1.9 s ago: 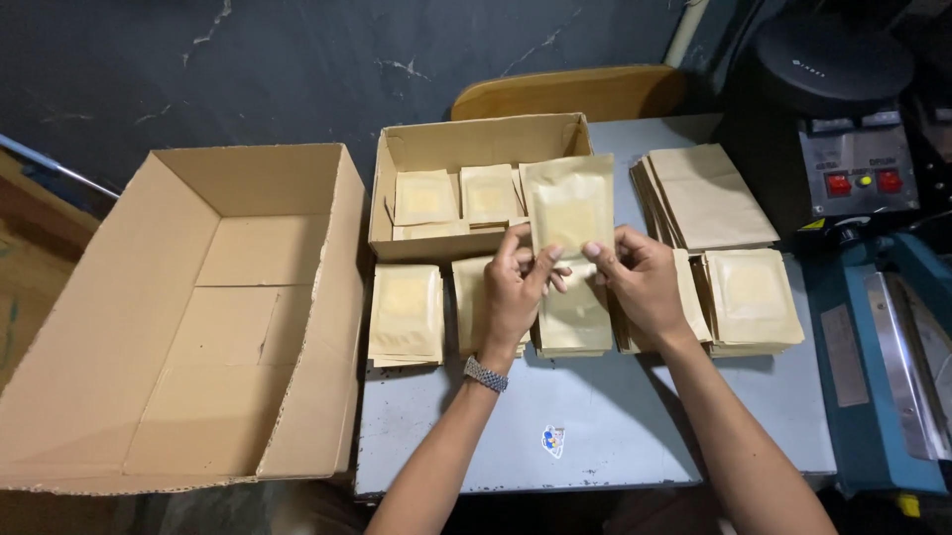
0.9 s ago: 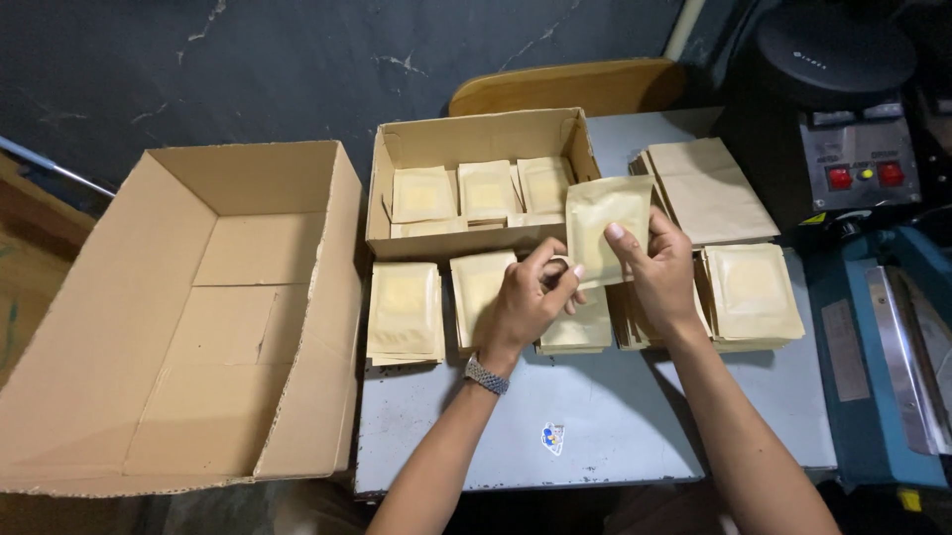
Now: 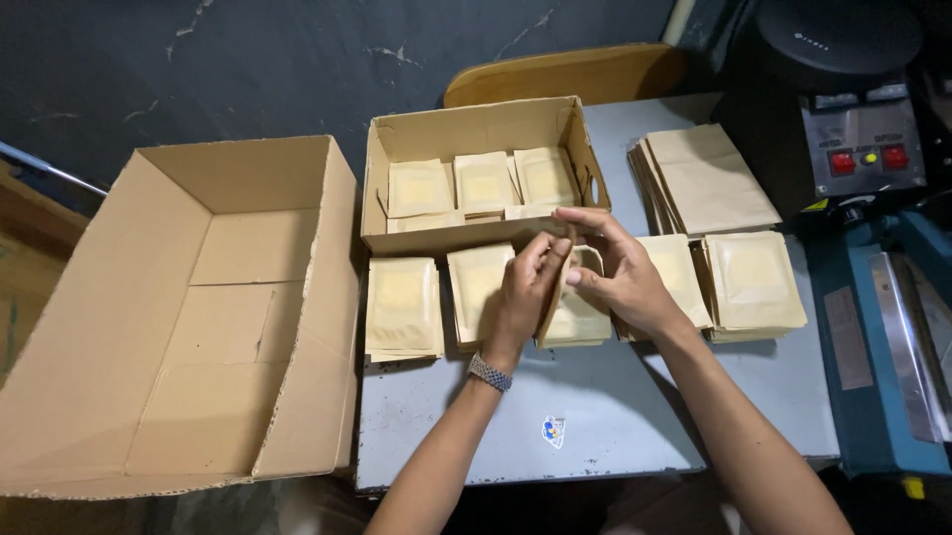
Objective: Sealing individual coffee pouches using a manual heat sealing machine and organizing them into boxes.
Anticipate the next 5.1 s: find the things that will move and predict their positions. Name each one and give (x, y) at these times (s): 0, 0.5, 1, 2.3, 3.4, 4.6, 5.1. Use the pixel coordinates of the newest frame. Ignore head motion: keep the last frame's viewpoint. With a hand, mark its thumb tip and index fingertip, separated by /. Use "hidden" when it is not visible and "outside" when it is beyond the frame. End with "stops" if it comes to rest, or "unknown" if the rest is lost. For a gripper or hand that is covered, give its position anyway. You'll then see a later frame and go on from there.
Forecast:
tan paper coffee pouch: (558, 282) (568, 281) (577, 277) (579, 288) (584, 282) (604, 252) (586, 206)
left hand: (576, 241)/(585, 261) (538, 250)/(559, 257) (556, 235)/(550, 264) (563, 241)/(569, 260) (565, 243)/(564, 254) (585, 254)/(573, 262) (572, 256)/(553, 236)
right hand: (554, 277)/(560, 208) (578, 243)/(587, 240) (589, 224)/(586, 236) (577, 239)/(580, 250) (587, 227)/(585, 238) (629, 209)/(614, 219) (591, 229)/(601, 216)

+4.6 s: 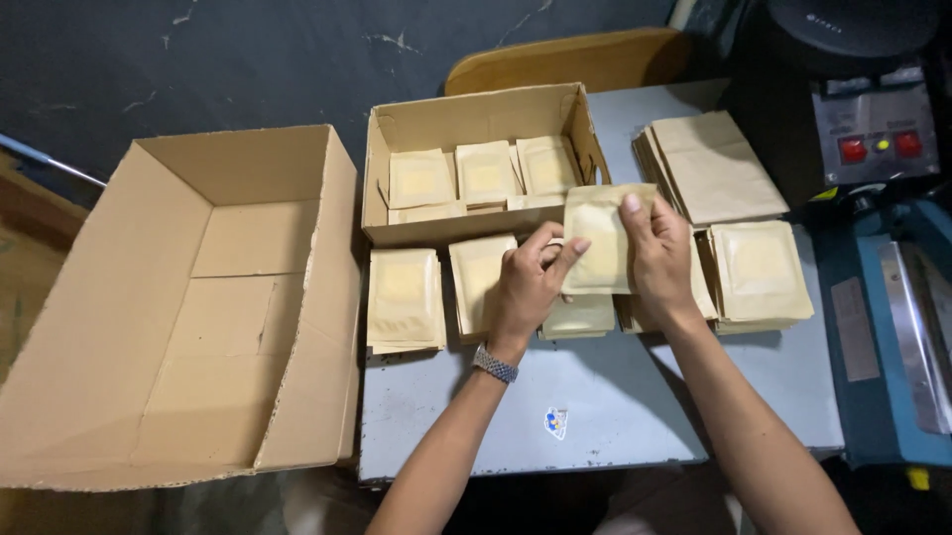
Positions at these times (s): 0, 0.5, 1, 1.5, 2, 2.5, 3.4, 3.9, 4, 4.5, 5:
tan paper coffee pouch: (607, 239) (589, 192) (582, 178) (595, 248) (580, 241) (590, 215) (711, 213) (704, 401) (704, 396) (710, 392) (743, 390)
left hand: (588, 242)/(575, 250) (575, 244)/(555, 224) (550, 221)/(552, 216) (535, 227)/(553, 216) (559, 238)/(529, 181) (567, 248)/(556, 229) (558, 244)/(550, 218) (542, 237)/(542, 224) (541, 237)/(541, 224) (545, 237)/(545, 223) (516, 227)/(514, 215)
right hand: (633, 195)/(617, 205) (594, 215)/(604, 202) (597, 215)/(604, 195) (595, 223)/(601, 214) (591, 224)/(594, 186) (581, 238)/(594, 192) (717, 226)/(739, 202) (710, 393)/(725, 355) (705, 387)/(724, 354) (685, 410)/(720, 389) (716, 402)/(753, 381)

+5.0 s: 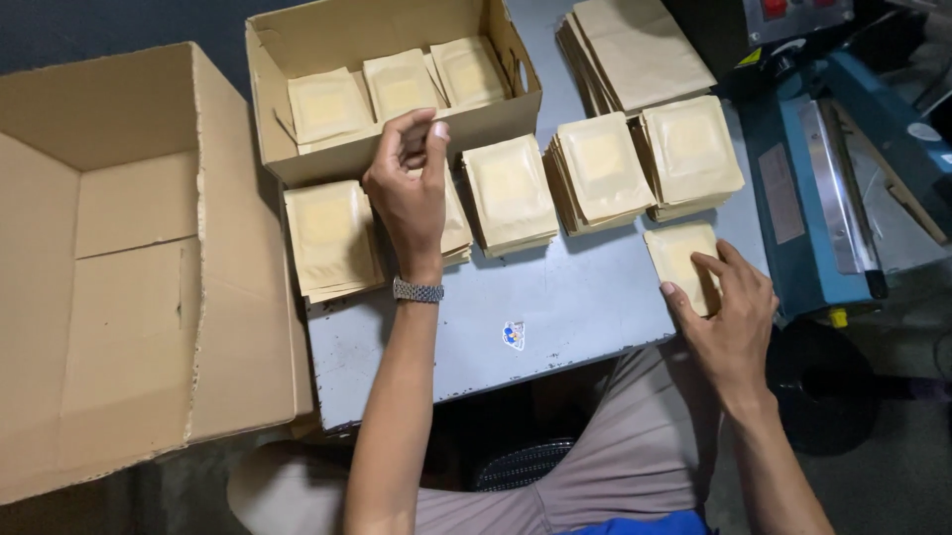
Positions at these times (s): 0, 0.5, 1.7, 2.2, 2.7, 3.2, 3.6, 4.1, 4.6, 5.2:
tan paper coffee pouch: (467, 71) (467, 71) (467, 71) (467, 71) (462, 67) (480, 45) outside (467, 130) (488, 158) (483, 153)
left hand: (437, 128)/(433, 114) (397, 133)/(384, 111) (361, 140)/(361, 114) (346, 142)/(340, 114) (344, 136)/(336, 116) (343, 135)/(336, 116) (357, 117)/(360, 106) (434, 135)/(428, 140) (406, 125)/(424, 157) (410, 127)/(422, 158)
right hand: (664, 286)/(697, 259) (672, 288)/(699, 256) (564, 142)/(573, 136) (448, 108)/(443, 100) (443, 80)/(465, 56) (484, 35)/(490, 37) outside (504, 66)/(504, 63) (537, 70)/(519, 73) (529, 95)/(518, 142)

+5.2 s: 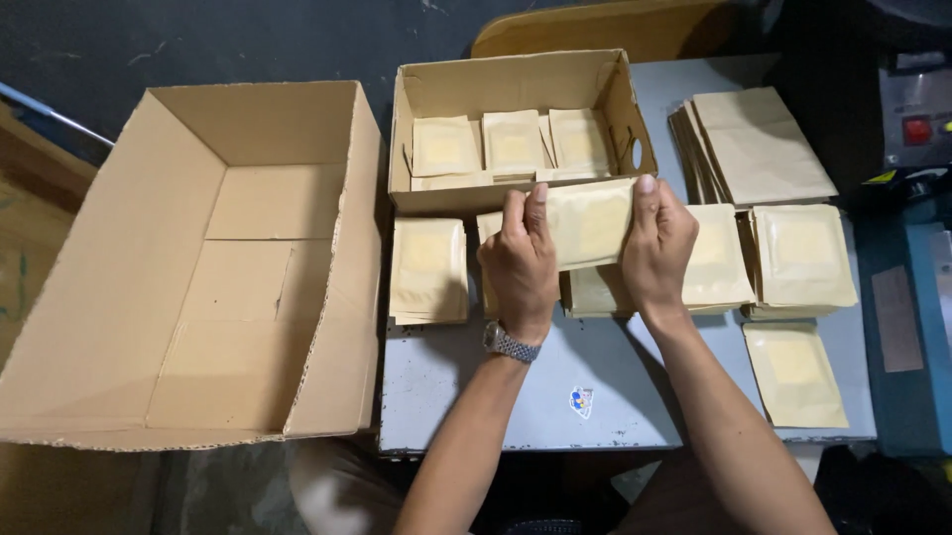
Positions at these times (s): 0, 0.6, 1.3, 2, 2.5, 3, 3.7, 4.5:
tan paper coffee pouch: (591, 223) (585, 211) (601, 182) (600, 214) (608, 219) (679, 254) (904, 349) outside
left hand: (541, 194)/(540, 221) (522, 192)/(535, 209) (563, 201)/(572, 196) (557, 193)/(563, 196) (561, 199)/(564, 201) (642, 255)/(634, 234) (857, 336)/(819, 309) (950, 319)/(896, 285)
right hand: (651, 181)/(628, 220) (626, 194)/(611, 209) (584, 234)/(586, 195) (673, 177)/(647, 204) (682, 181)/(655, 219) (774, 216)/(743, 255) outside outside

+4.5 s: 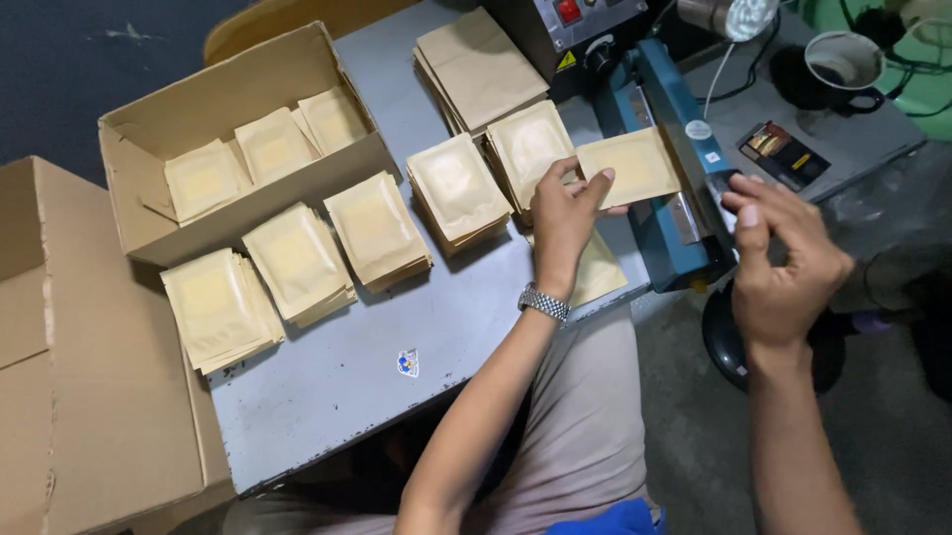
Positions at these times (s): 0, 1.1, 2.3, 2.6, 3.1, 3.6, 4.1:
tan paper coffee pouch: (628, 168) (628, 160) (614, 160) stops
left hand: (610, 170)/(585, 154) (600, 167)/(586, 121) (598, 199)/(586, 160) (598, 199)/(584, 159) (595, 199)/(581, 158) (601, 213)/(583, 157) (600, 220)/(597, 159)
right hand: (750, 204)/(731, 194) (741, 220)/(717, 208) (733, 227)/(709, 209) (731, 228)/(709, 210) stops

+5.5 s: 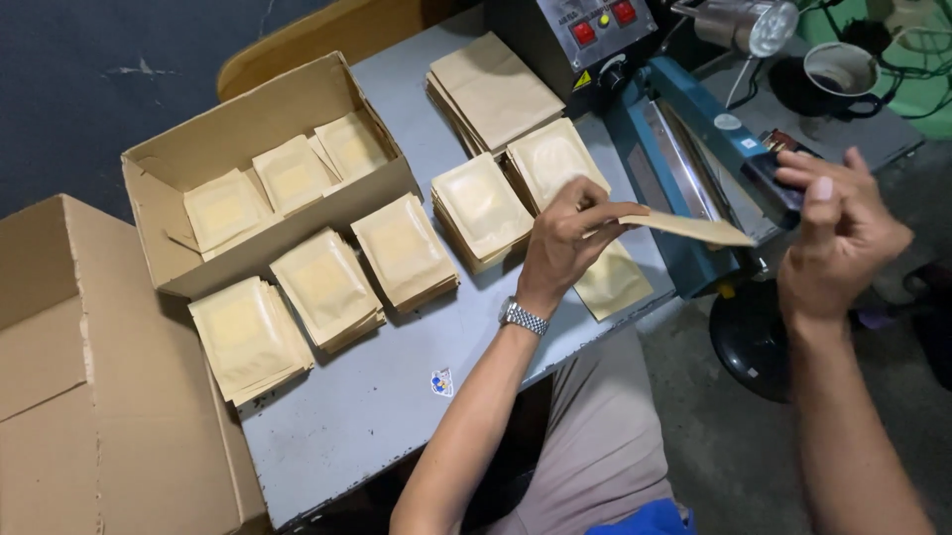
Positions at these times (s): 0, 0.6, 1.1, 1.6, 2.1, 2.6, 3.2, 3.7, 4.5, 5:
tan paper coffee pouch: (686, 227) (643, 199) (651, 182) (660, 190) stops
teal heat sealer lever arm: (724, 125) (724, 121) (723, 124) (720, 130) (712, 144) stops
left hand: (629, 222)/(644, 201) (608, 200)/(611, 186) (644, 231)/(621, 175) (651, 241)/(632, 178) (652, 247)/(621, 163) (638, 244)/(609, 161) (632, 237)/(610, 160) (632, 239)/(614, 161) (630, 237)/(614, 157) (626, 237)/(624, 172)
right hand: (814, 177)/(784, 178) (816, 164)/(785, 173) (809, 175)/(777, 180) (792, 190)/(770, 186) (777, 222)/(754, 210) (778, 232)/(750, 213) stops

